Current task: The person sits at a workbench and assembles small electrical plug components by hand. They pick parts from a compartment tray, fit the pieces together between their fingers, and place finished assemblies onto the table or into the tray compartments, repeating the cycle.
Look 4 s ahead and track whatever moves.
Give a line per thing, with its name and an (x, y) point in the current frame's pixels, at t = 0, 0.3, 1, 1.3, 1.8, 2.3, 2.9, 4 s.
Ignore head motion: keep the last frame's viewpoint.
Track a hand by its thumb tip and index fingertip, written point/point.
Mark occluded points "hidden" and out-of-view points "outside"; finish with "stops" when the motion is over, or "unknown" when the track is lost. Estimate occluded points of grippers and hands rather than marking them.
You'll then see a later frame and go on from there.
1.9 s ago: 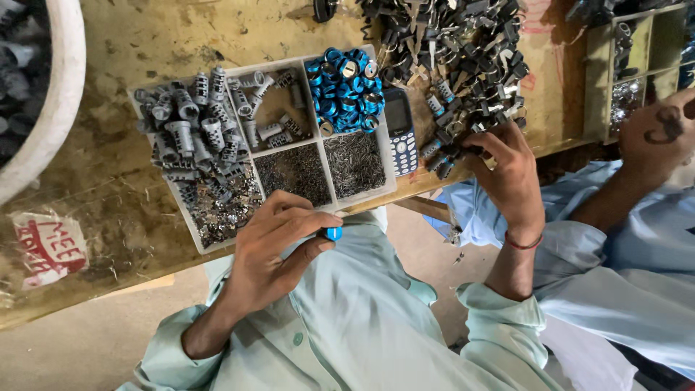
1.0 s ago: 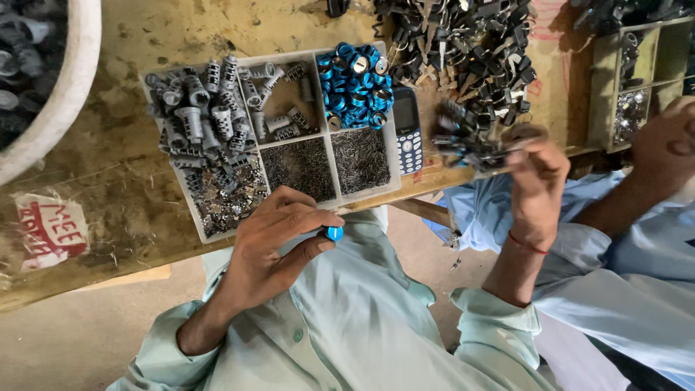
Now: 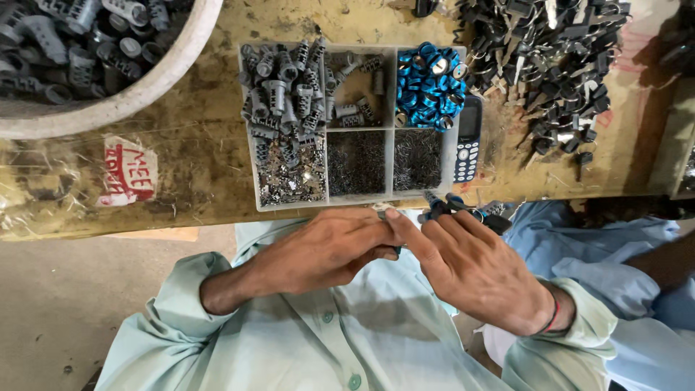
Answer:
grey lock cylinder with blue cap: (396, 249) (412, 240) hidden hidden hidden hidden hidden hidden
bunch of keys with lock cylinders: (462, 212) (460, 204) (530, 193) (535, 176) (519, 158) stops
left hand: (380, 260)/(396, 242) (396, 257)/(399, 244) (333, 203)/(333, 166) (258, 195)/(237, 177) (164, 181)/(145, 173) (185, 170)/(169, 162) (188, 170)/(187, 154) (161, 169)/(173, 157)
right hand: (432, 253)/(400, 205) (427, 237)/(407, 193) (591, 188)/(596, 126) (521, 158)/(542, 133) (654, 113)/(653, 115) (487, 166)/(486, 163) (476, 159)/(468, 159) (677, 337)/outside

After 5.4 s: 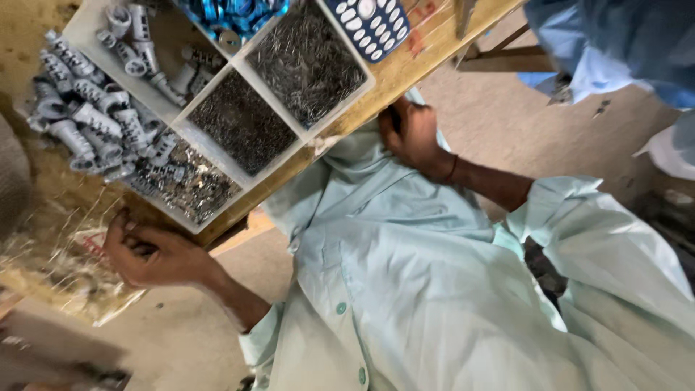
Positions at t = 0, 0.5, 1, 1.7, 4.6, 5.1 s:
right hand: (375, 106)/(376, 99) (373, 102)/(378, 88) (374, 104)/(376, 93) (371, 105)/(378, 99) (375, 101)/(370, 73) (379, 108)/(375, 87)

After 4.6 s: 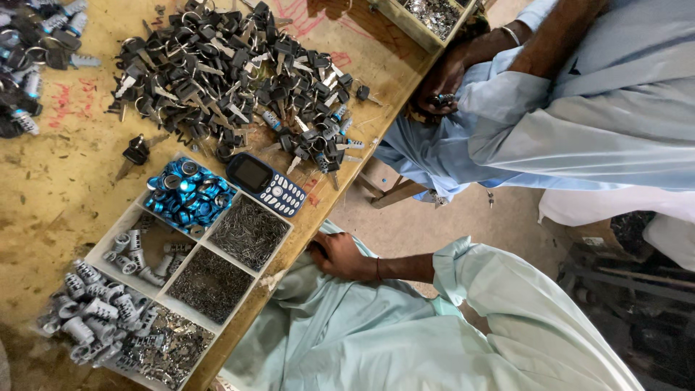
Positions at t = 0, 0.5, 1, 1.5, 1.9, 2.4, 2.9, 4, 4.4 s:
small metal shutter plate: hidden hidden hidden hidden hidden (165, 343) (239, 293) (243, 313) (242, 293)
right hand: (311, 251)/(301, 234) (316, 255)/(308, 243) (311, 250)/(311, 231) (347, 291)/(339, 275) (231, 281)/(220, 275) (225, 286)/(213, 283) (250, 281)/(249, 279) (249, 307)/(233, 293) (270, 223)/(264, 214)

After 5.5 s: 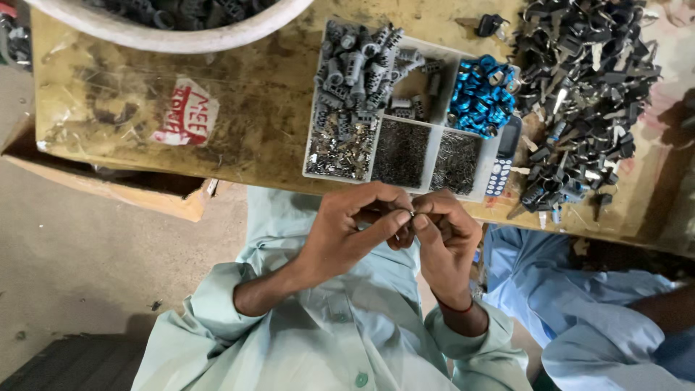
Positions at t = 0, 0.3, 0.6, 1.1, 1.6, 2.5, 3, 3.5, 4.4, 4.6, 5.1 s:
small metal shutter plate: (412, 214) (414, 215) (392, 227) (390, 222) (390, 210) hidden hidden hidden hidden hidden hidden
grey slotted lock cylinder: hidden hidden hidden hidden (401, 208) (392, 219) (395, 216) (398, 224) stops
blue metal lock cap: hidden hidden hidden hidden hidden hidden hidden hidden hidden (459, 120) (408, 221)
left hand: (399, 215)/(405, 209) (399, 219)/(403, 208) (385, 231)/(387, 229) (387, 224)/(390, 225) (387, 215)/(379, 214) (375, 218)/(375, 219) (377, 214)/(371, 216) (386, 225)/(377, 217) (389, 231)/(392, 220) (391, 232)/(394, 223) (379, 239)/(382, 233)
right hand: (421, 217)/(418, 211) (421, 215)/(429, 209) (405, 215)/(411, 199) (424, 110)/(430, 90) (407, 210)/(402, 194) (400, 228)/(403, 208) (401, 217)/(409, 204) (400, 219)/(409, 211) (454, 128)/(458, 118) (466, 122)/(468, 115) (418, 224)/(413, 212)

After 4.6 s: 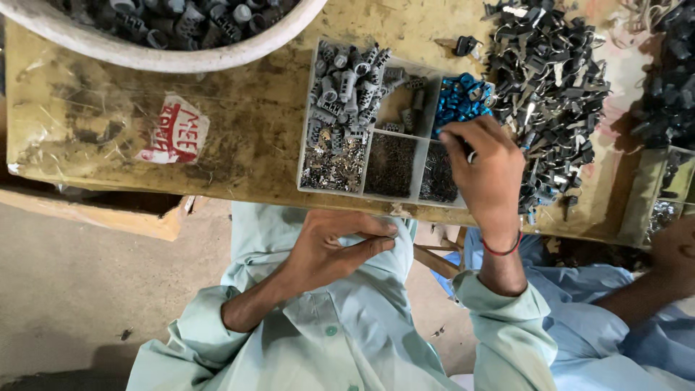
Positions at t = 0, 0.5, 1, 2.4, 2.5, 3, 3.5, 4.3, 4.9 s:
bunch of keys with lock cylinders: (540, 191) (540, 191) (540, 191) (460, 224) (456, 221) (513, 232) (474, 217) (546, 182) (546, 182)
grey slotted lock cylinder: (393, 235) (393, 231) (395, 258) (413, 248) (412, 248) hidden hidden hidden hidden
blue metal lock cap: (443, 133) (400, 230) (398, 259) hidden hidden hidden hidden hidden hidden
left hand: (385, 242)/(387, 233) (374, 249)/(378, 243) (387, 263)/(398, 243) (402, 267)/(415, 240) (397, 263)/(412, 238) (377, 223)/(398, 198) (451, 278)/(479, 197) (324, 174)/(316, 171) (330, 178)/(322, 171)
right hand: (449, 135)/(451, 128) (409, 233)/(403, 221) (423, 262)/(416, 230) (426, 255)/(419, 204) (427, 250)/(420, 202) (543, 209)/(571, 179) (508, 210)/(542, 163) (447, 170)/(441, 158) (388, 177)/(390, 163)

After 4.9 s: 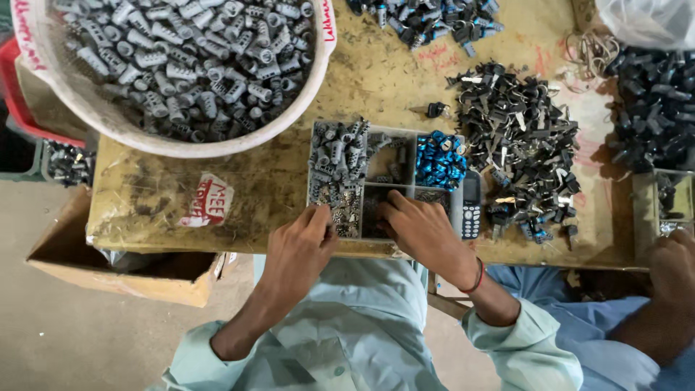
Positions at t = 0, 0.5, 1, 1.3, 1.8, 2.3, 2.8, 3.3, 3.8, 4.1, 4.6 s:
small metal shutter plate: hidden (335, 214) (378, 228) (387, 235) (383, 244) (376, 231) (374, 230) (390, 238) (390, 249) (388, 250) (381, 276)
left hand: (333, 230)/(326, 224) (330, 226)/(331, 207) (366, 237)/(373, 222) (376, 237)/(381, 231) (375, 245)/(383, 233) (370, 236)/(374, 232) (371, 234)/(372, 231) (381, 236)/(387, 235) (381, 250)/(383, 243) (377, 255)/(381, 247) (374, 279)/(380, 278)
right hand: (388, 226)/(387, 213) (388, 226)/(390, 215) (390, 228)/(386, 228) (394, 240)/(389, 238) (388, 249)/(389, 240) (409, 229)/(410, 223) (428, 221)/(430, 213) (401, 244)/(404, 238) (395, 254)/(400, 248) (394, 256)/(398, 250) (385, 259)/(385, 238)

